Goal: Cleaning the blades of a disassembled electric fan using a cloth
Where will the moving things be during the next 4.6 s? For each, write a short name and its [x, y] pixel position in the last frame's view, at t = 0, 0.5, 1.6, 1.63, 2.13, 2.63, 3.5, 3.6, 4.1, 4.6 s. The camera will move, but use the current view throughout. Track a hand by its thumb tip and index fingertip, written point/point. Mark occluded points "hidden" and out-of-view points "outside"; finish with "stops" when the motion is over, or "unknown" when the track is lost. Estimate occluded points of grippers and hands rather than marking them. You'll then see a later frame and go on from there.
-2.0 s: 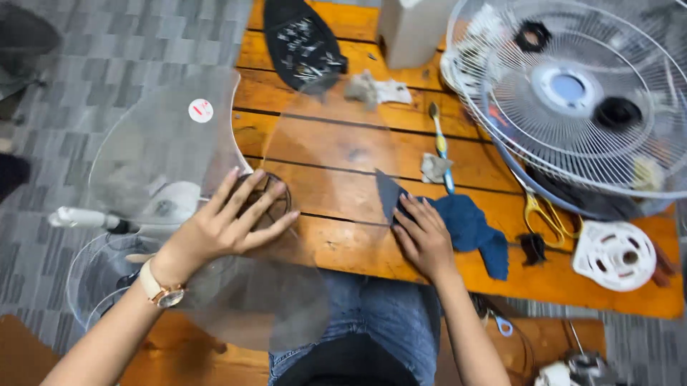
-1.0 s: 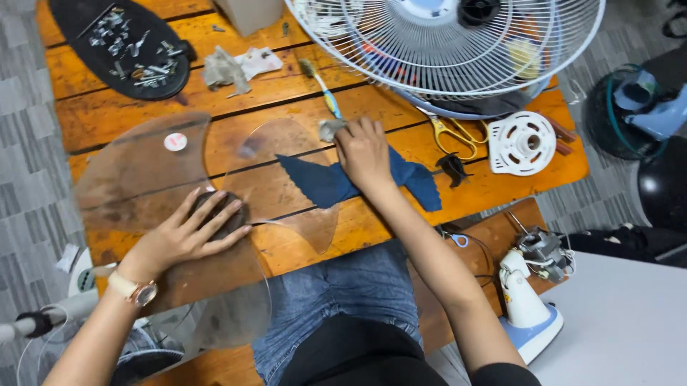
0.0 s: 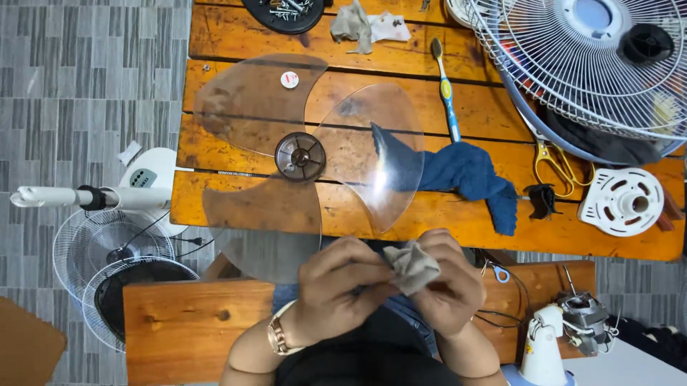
small grey wiping cloth: [411, 267] [429, 264] [460, 265] [456, 264] [439, 267] [434, 292] [427, 258] [445, 267] [424, 293] [398, 324]
left hand: [401, 284]/[393, 273] [416, 285]/[414, 280] [426, 293]/[420, 231] [424, 282]/[417, 232] [404, 277]/[397, 256] [346, 324]/[369, 337] [405, 267]/[398, 257] [412, 279]/[408, 268] [407, 310]/[411, 325] [374, 334]/[389, 346]
right hand: [405, 284]/[412, 274] [426, 321]/[445, 282] [490, 289]/[511, 268] [487, 288]/[509, 265] [478, 269]/[416, 211] [473, 308]/[470, 315] [542, 294]/[563, 233] [446, 300]/[491, 212] [423, 278]/[420, 247] [418, 325]/[380, 281]

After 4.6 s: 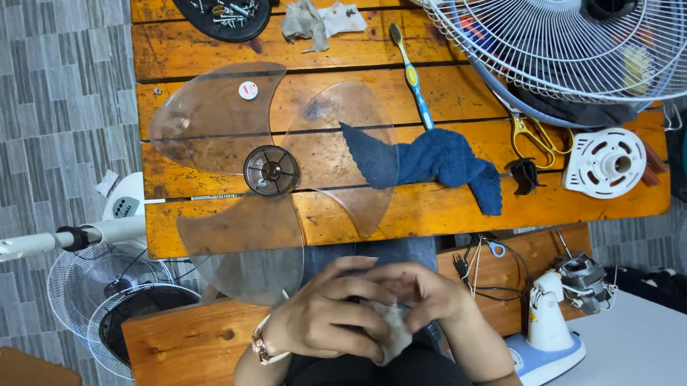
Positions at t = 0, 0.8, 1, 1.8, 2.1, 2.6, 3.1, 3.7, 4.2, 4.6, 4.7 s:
translucent three-blade fan rotor: [270, 170] [271, 170] [271, 169] [275, 188] [279, 188] stops
small grey wiping cloth: [391, 330] [404, 160] [416, 169] [397, 144] [365, 149] [358, 166] [357, 198] [384, 173] [372, 196] [371, 193] [361, 218]
left hand: [366, 348]/[385, 354] [244, 191]/[243, 183] [242, 185]/[247, 173] [270, 207]/[265, 186] [279, 195]/[271, 172] stops
right hand: [413, 324]/[371, 283] [407, 157]/[413, 154] [417, 165]/[425, 161] [393, 144]/[405, 138] [363, 166]/[359, 158] [346, 204]/[351, 174] [350, 231]/[350, 201] [375, 206]/[376, 182] [369, 221]/[370, 205] [369, 214]/[368, 198] [361, 238]/[360, 224]

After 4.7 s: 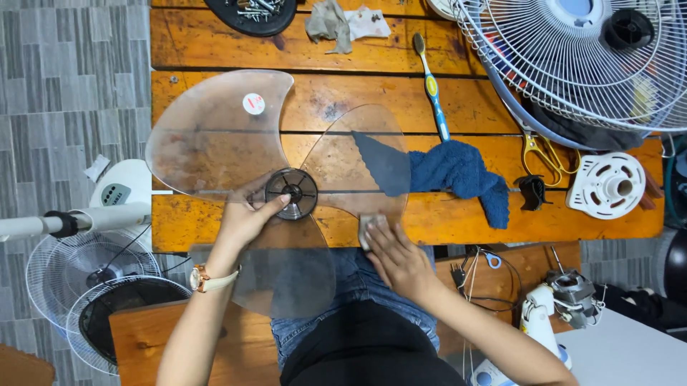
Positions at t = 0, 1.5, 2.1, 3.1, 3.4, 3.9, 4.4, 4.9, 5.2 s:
small grey wiping cloth: [370, 228] [383, 155] [333, 198] [306, 157] [340, 120] [322, 165] [327, 164] [395, 182] [366, 176]
right hand: [369, 248]/[369, 234] [380, 183]/[374, 167] [332, 215]/[328, 204] [310, 173]/[302, 166] [339, 145]/[338, 130] [335, 184]/[333, 178] [327, 180]/[323, 171] [396, 206]/[390, 191] [367, 197]/[362, 182]

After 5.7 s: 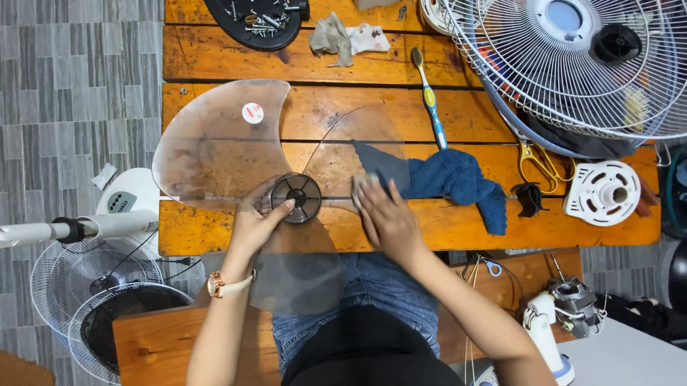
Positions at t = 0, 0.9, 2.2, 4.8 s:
translucent three-blade fan rotor: [295, 197] [185, 188] [273, 177] [309, 216]
small grey wiping cloth: [362, 190] [398, 225] [399, 224] [418, 226]
left hand: [292, 201]/[281, 177] [182, 201]/[160, 172] [266, 188]/[270, 191] outside
right hand: [362, 208]/[359, 193] [402, 241]/[396, 232] [400, 240]/[397, 230] [431, 232]/[425, 226]

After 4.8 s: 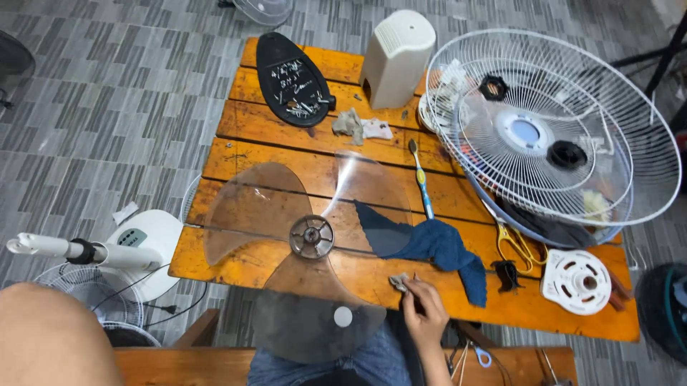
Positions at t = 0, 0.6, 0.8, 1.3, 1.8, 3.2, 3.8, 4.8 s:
small grey wiping cloth: [399, 282] [398, 281] [400, 282] [419, 252] [363, 208] [341, 201] [327, 208] [345, 201]
left hand: outside/[357, 382] [345, 357]/[350, 311] [323, 319]/[327, 289] [324, 260]/[314, 213] [333, 256]/[317, 215] [334, 253]/[312, 213] stops
right hand: [410, 289]/[405, 283] [409, 288]/[405, 281] [412, 287]/[408, 281] [430, 261]/[428, 254] [370, 226]/[361, 210] [351, 217]/[337, 209] [345, 233]/[327, 222] [354, 222]/[341, 214]

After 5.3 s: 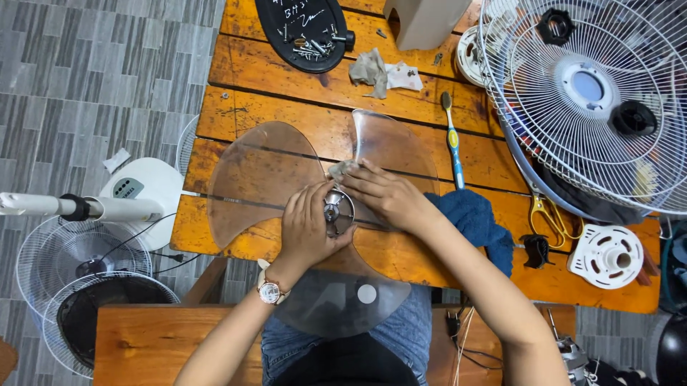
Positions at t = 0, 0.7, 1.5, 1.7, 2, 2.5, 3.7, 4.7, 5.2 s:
small grey wiping cloth: [342, 170] [368, 212] [365, 211] [376, 202] [379, 219] [399, 215] [383, 204] [369, 188] [363, 179]
right hand: [358, 195]/[343, 192] [379, 245]/[362, 233] [363, 252]/[355, 224] [369, 245]/[370, 207] [373, 263]/[370, 226] [391, 261]/[390, 223] [370, 249]/[376, 211] [362, 240]/[357, 206] [356, 219]/[353, 186]

